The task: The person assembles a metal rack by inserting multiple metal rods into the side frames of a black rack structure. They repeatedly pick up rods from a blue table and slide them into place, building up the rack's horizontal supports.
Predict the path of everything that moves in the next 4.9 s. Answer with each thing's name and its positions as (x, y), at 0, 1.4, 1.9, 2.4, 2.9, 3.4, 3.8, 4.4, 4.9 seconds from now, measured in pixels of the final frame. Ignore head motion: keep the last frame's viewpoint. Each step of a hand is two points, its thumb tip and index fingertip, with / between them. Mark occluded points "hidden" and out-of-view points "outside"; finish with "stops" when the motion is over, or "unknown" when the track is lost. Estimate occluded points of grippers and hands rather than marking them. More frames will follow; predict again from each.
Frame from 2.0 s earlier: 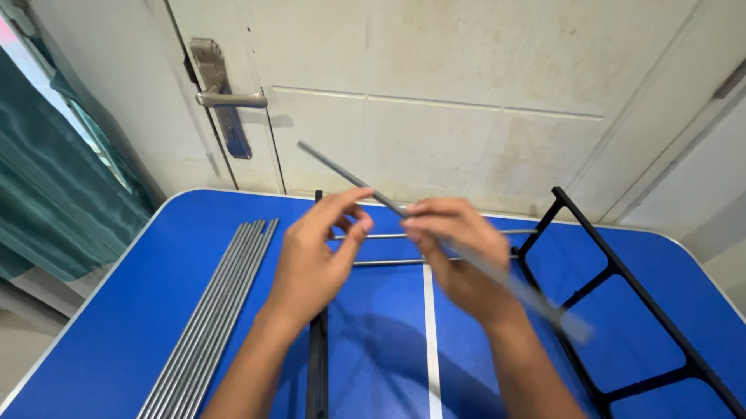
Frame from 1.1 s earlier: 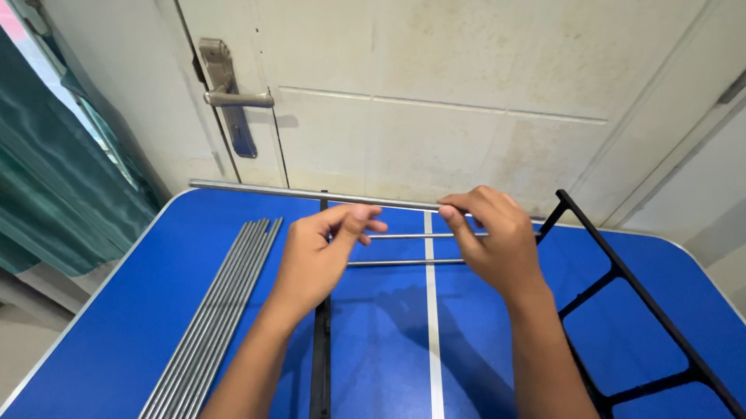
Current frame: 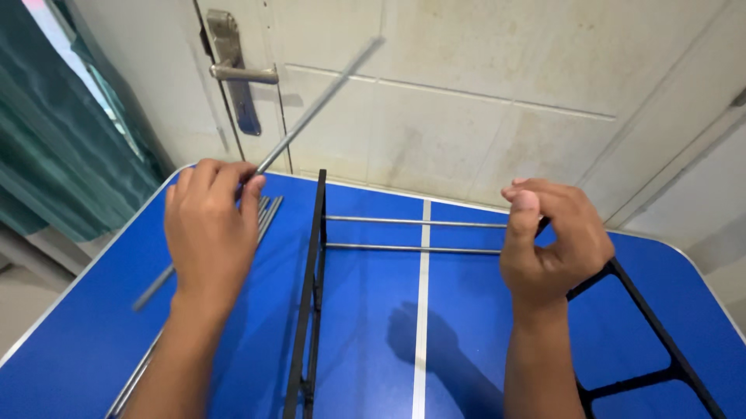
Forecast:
silver metal rod: (256, 175) (219, 303) (217, 304) (217, 304) (217, 304) (217, 304) (217, 304) hidden hidden
silver metal rod: (431, 222) (431, 222) (444, 231) (447, 236) (457, 246) (460, 241) (441, 233) (423, 219) (426, 220)
black plastic rack side frame: (310, 312) (310, 312) (322, 293) (326, 284) (321, 289) (325, 291) (317, 282) (306, 293) (317, 294)
black plastic rack side frame: (608, 318) (608, 318) (608, 318) (608, 318) (608, 318) (608, 318) (608, 318) (608, 318) (598, 304)
left hand: (262, 183)/(253, 174) (275, 264)/(264, 258) (343, 236)/(347, 232) (348, 246)/(353, 236) (349, 244)/(354, 236) (348, 244)/(353, 235) (337, 236)/(338, 229) (321, 237)/(316, 228) (342, 242)/(356, 225)
right hand: (527, 184)/(516, 197) (418, 206)/(419, 193) (420, 235)/(429, 230) (351, 237)/(358, 232) (352, 235)/(365, 235) (354, 239)/(360, 225) (363, 234)/(352, 211) (561, 215)/(586, 192) (581, 225)/(580, 195)

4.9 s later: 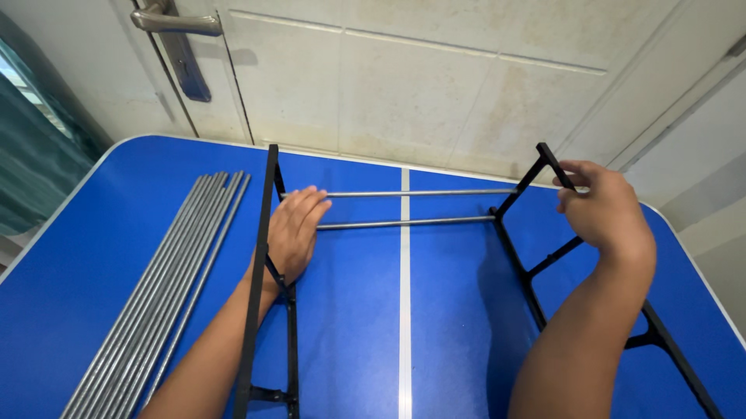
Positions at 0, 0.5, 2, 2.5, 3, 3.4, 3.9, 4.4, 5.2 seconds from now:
silver metal rod: (402, 193) (392, 197) (451, 168) (487, 141) (462, 149) (448, 184) (374, 197) (323, 161) (289, 200)
black plastic rack side frame: (268, 291) (256, 302) (244, 296) (256, 283) (289, 273) (282, 279) stops
left hand: (310, 221)/(324, 202) (304, 209)/(313, 197) (313, 208)/(308, 196) (269, 195)/(264, 206) (306, 199)/(300, 190) (268, 156)/(273, 152) (366, 233)/(359, 217) (275, 152)/(277, 137) (286, 164)/(284, 150)
right hand: (564, 196)/(564, 163) (563, 192)/(560, 164) (388, 181)/(383, 177) (480, 128)/(457, 137) (477, 134)/(449, 139) (418, 152)/(417, 135) (379, 200)/(365, 171) (407, 181)/(406, 163) (364, 303)/(340, 284)

